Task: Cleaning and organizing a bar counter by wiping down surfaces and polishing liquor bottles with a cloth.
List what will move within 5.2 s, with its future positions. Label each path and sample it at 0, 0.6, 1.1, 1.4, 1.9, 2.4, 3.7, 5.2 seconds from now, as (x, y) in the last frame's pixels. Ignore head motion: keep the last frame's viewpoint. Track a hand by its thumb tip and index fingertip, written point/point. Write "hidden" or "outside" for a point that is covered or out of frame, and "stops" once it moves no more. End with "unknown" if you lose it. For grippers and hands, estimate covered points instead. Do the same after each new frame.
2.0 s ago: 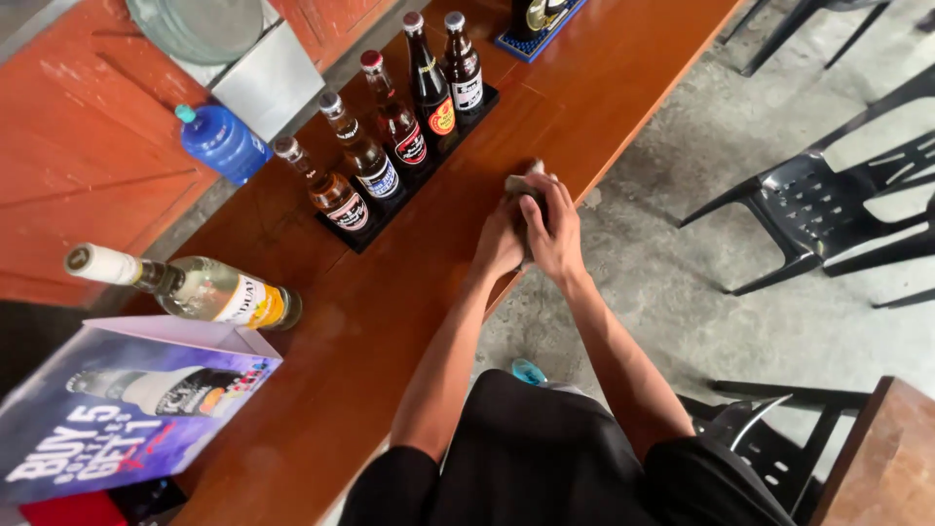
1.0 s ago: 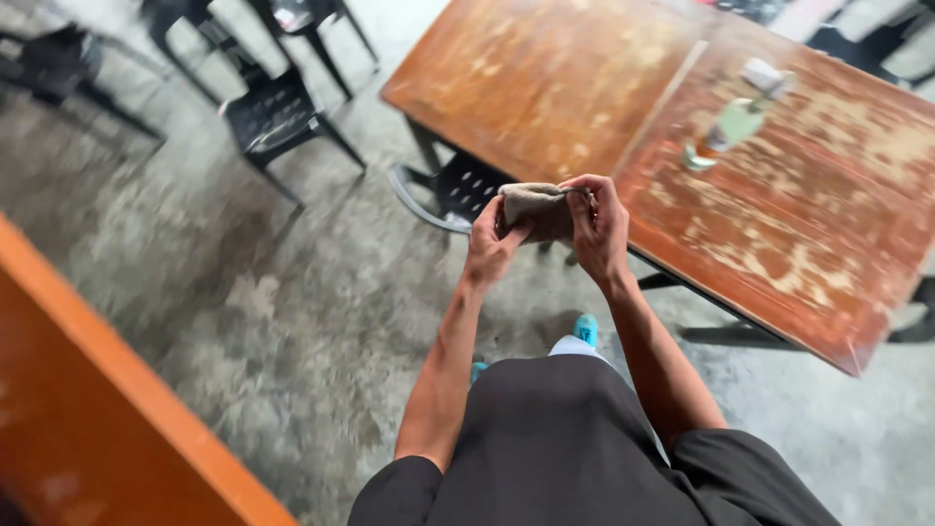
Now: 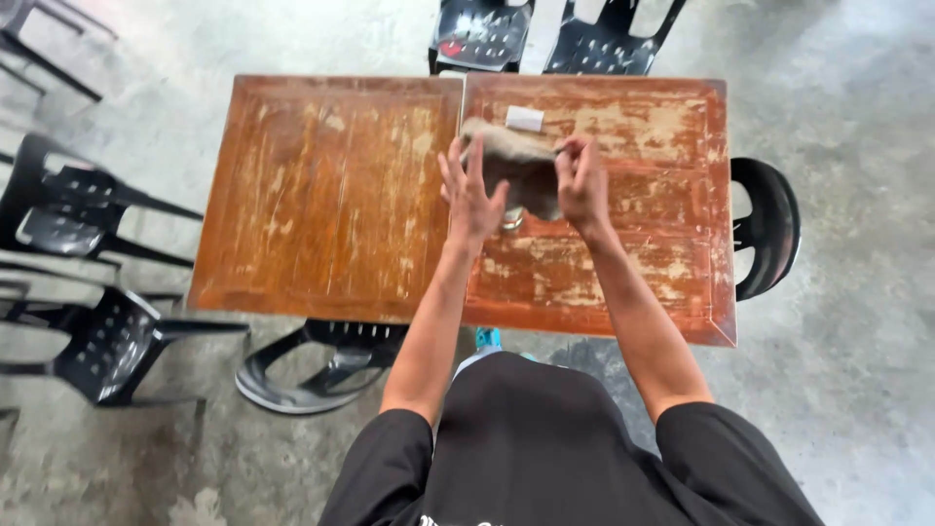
grey cleaning cloth: (519, 165) (530, 170) (533, 168) (526, 162) (553, 135) (561, 143) (554, 59) (570, 198)
clear Tanduay bottle with orange label: (513, 216) (526, 203) (524, 195) (536, 208) (557, 175) (555, 154) (562, 153) (569, 183)
left hand: (505, 184)/(487, 135) (540, 155)/(524, 162) (528, 136)/(524, 150) (538, 127)/(536, 127) (529, 124)/(549, 97) (571, 130)/(563, 100) (569, 65)/(573, 45) (552, 207)/(587, 167)
right hand: (563, 155)/(566, 148) (522, 231)/(525, 201) (514, 240)/(523, 232) (533, 253)/(527, 228) (540, 225)/(556, 192) (545, 224)/(560, 183) (540, 222)/(553, 184) (600, 92)/(625, 63)

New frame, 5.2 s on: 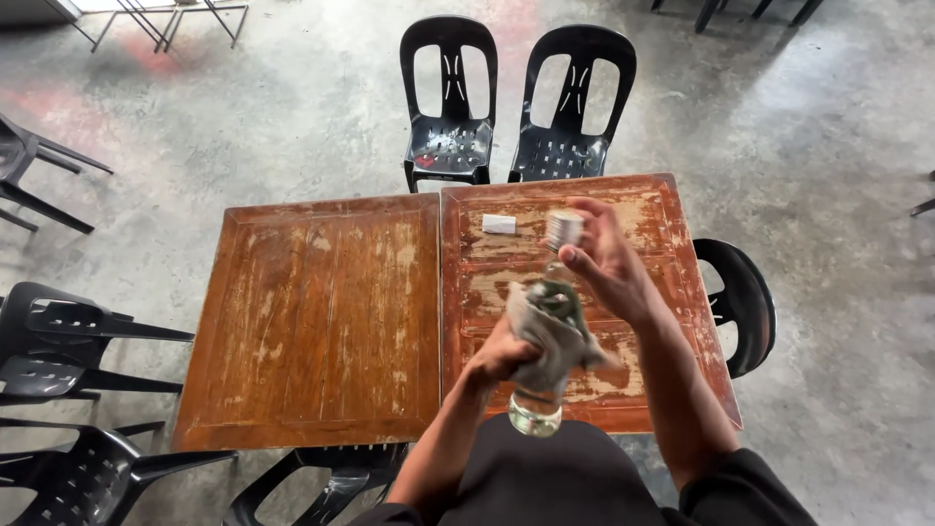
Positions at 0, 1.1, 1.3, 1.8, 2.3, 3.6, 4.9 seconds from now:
grey cleaning cloth: (552, 336) (509, 308) (509, 317) (507, 322) (504, 336) (511, 283) (546, 354)
clear Tanduay bottle with orange label: (549, 329) (553, 302) (560, 311) (548, 320) (553, 288) (531, 333) (570, 324)
left hand: (536, 350)/(564, 301) (529, 316)/(536, 294) (514, 304)/(533, 300) (520, 295)/(535, 303) (532, 322)/(540, 294) (503, 278)/(501, 242) (568, 344)/(568, 308)
right hand: (564, 250)/(582, 219) (580, 263)/(601, 279) (586, 285)/(610, 299) (556, 318)/(576, 325) (540, 303)/(560, 250) (538, 369)/(541, 294) (560, 247)/(559, 255)

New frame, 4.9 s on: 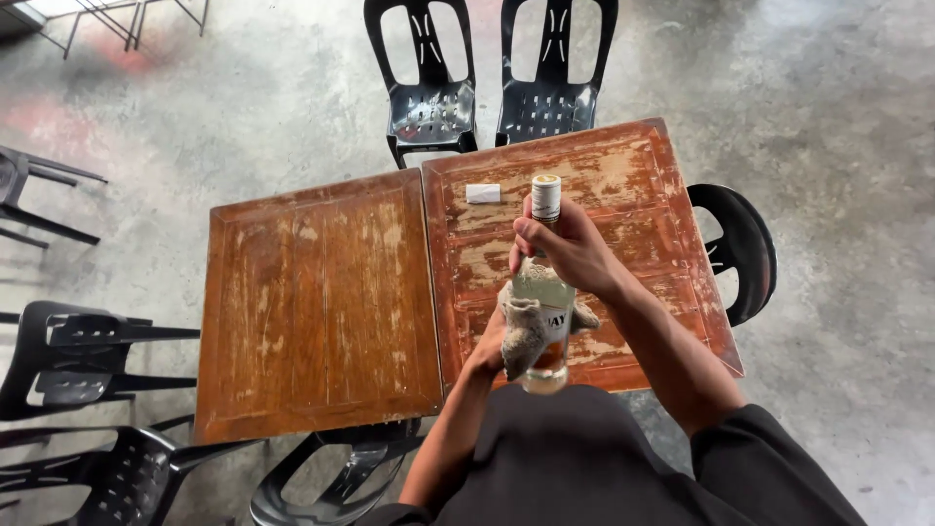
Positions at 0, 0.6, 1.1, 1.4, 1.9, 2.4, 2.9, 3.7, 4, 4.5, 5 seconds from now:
grey cleaning cloth: (526, 330) (512, 302) (464, 367) (391, 513) outside outside outside outside outside outside outside
clear Tanduay bottle with orange label: (544, 300) (514, 233) (454, 320) (363, 473) outside outside outside outside outside outside outside
left hand: (545, 319)/(546, 281) (496, 265)/(533, 262) (428, 354)/(459, 325) outside/(357, 475) outside outside outside outside outside outside outside
right hand: (522, 223)/(523, 231) (482, 219)/(495, 194) (408, 342)/(422, 334) outside outside outside outside outside outside outside outside

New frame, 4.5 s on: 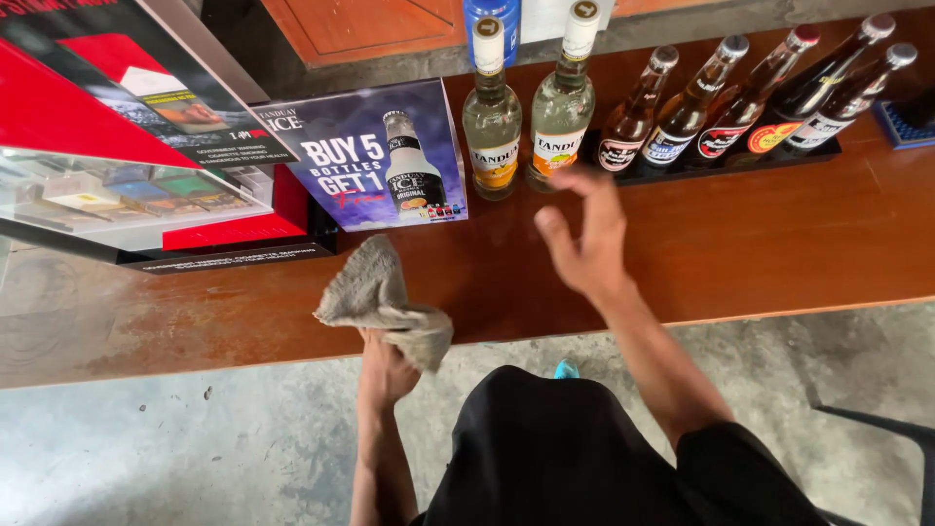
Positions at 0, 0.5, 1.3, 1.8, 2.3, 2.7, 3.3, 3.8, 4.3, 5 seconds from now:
grey cleaning cloth: (380, 300) (441, 274) (730, 242) (884, 207) (711, 234) (591, 272) (713, 245) (764, 200) (828, 164) (818, 160)
red-capped beer bottle: (738, 111) (738, 111) (738, 111) (738, 111) (738, 111) (738, 111) (740, 116) (807, 124) (758, 144) (773, 220)
left hand: (433, 338)/(421, 306) (489, 317)/(462, 261) (774, 304)/(760, 230) (916, 278)/(917, 221) (744, 293)/(752, 250) (623, 300)/(620, 270) (727, 268)/(727, 234) (792, 211)/(779, 181) (835, 144)/(840, 125) (820, 154)/(816, 122)
right hand: (542, 209)/(563, 177) (520, 301)/(529, 283) (824, 308)/(837, 294) outside (775, 282)/(784, 257) (807, 170)/(827, 148) (775, 26)/(795, 29) (873, 17)/(897, 24) (906, 124)/(928, 76) (782, 269)/(777, 212)

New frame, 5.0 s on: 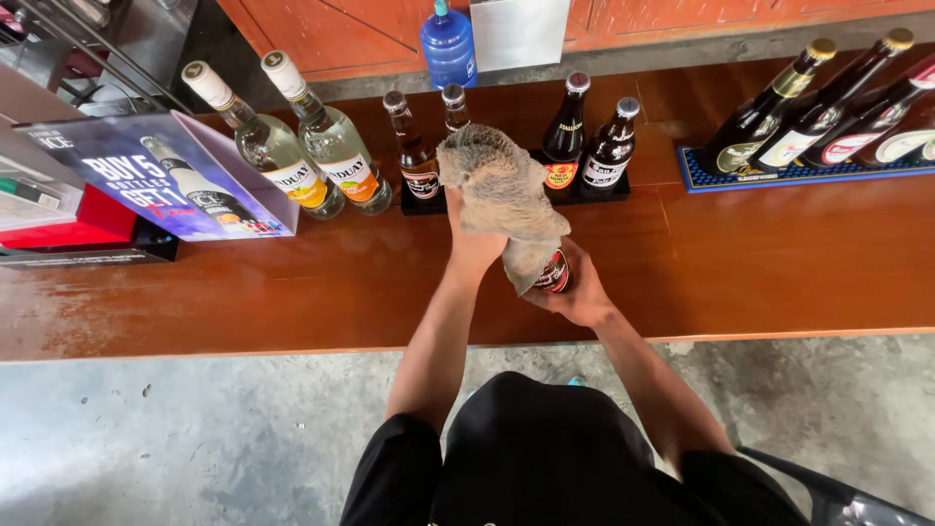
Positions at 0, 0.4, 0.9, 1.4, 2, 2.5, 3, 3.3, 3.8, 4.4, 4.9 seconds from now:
grey cleaning cloth: (504, 197) (545, 234) (524, 183) (518, 234) (518, 251) (537, 275) (534, 287) (523, 290) (544, 281) (545, 268) (505, 275)
red-capped beer bottle: (535, 251) (532, 201) (522, 212) (504, 200) (528, 229) (549, 232) (550, 245) (554, 245) (559, 254) (561, 243) (521, 206)
left hand: (506, 192)/(496, 163) (559, 227)/(555, 199) (525, 176)/(529, 154) (535, 237)/(530, 212) (556, 257)/(549, 230) (568, 278)/(550, 240) (556, 286)/(545, 251) (546, 285)/(535, 255) (578, 286)/(562, 240) (586, 275)/(553, 224) (519, 261)/(505, 248)
right hand: (525, 297)/(529, 243) (548, 291)/(569, 217) (516, 275)/(518, 238) (546, 260)/(539, 229) (522, 174)/(524, 202) (574, 129)/(563, 160) (564, 159)/(559, 188) (580, 152)/(571, 183) (611, 179)/(593, 202) (618, 158)/(602, 175) (518, 137)/(526, 154)

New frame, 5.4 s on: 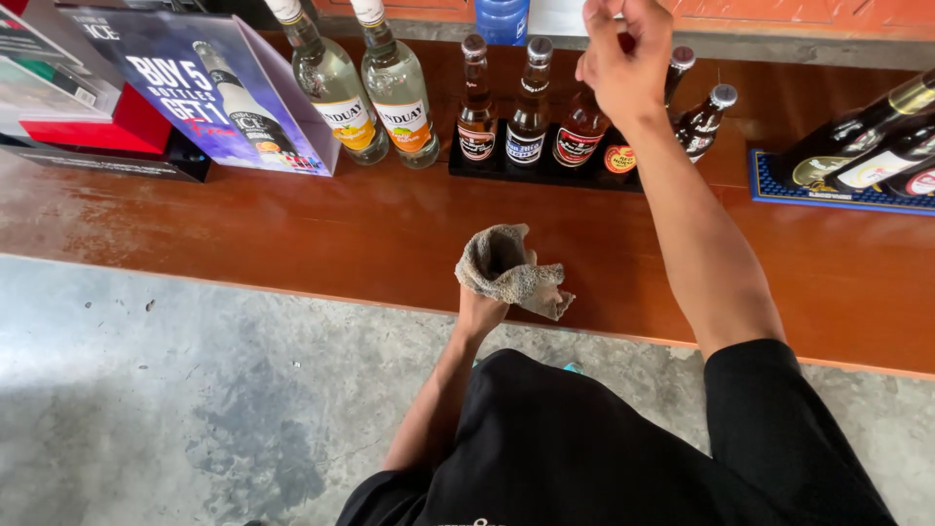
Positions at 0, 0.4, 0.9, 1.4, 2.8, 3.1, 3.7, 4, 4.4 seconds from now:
grey cleaning cloth: (510, 270) (503, 269) (499, 266) (504, 248) (699, 213) (699, 214) (696, 218) (701, 217) (704, 227)
red-capped beer bottle: (583, 126) (579, 124) (578, 126) (583, 123) (583, 123) (583, 123) (583, 123) (585, 130) (587, 157)
black bottle tray: (562, 174) (562, 174) (562, 174) (562, 174) (568, 171) (568, 174) (566, 176) (568, 181) (572, 206)
amber beer bottle with dark label: (476, 114) (476, 114) (476, 114) (476, 114) (485, 107) (485, 108) (479, 107) (479, 116) (479, 153)
beer bottle with blue-white label: (529, 117) (529, 117) (529, 117) (529, 117) (529, 117) (529, 117) (529, 117) (529, 126) (530, 159)
left hand: (532, 264)/(518, 234) (527, 260)/(514, 234) (525, 259)/(511, 228) (546, 275)/(536, 208) (521, 140)/(468, 98) (515, 134)/(472, 100) (503, 133)/(466, 105) (503, 143)/(467, 121) (504, 175)/(463, 147)
right hand: (591, 2)/(596, 28) (577, 6)/(588, 32) (573, 21)/(582, 39) (677, 80)/(695, 75) (650, 170)/(684, 127) (653, 168)/(681, 134) (649, 171)/(683, 131) (650, 170)/(680, 130) (656, 185)/(680, 148)

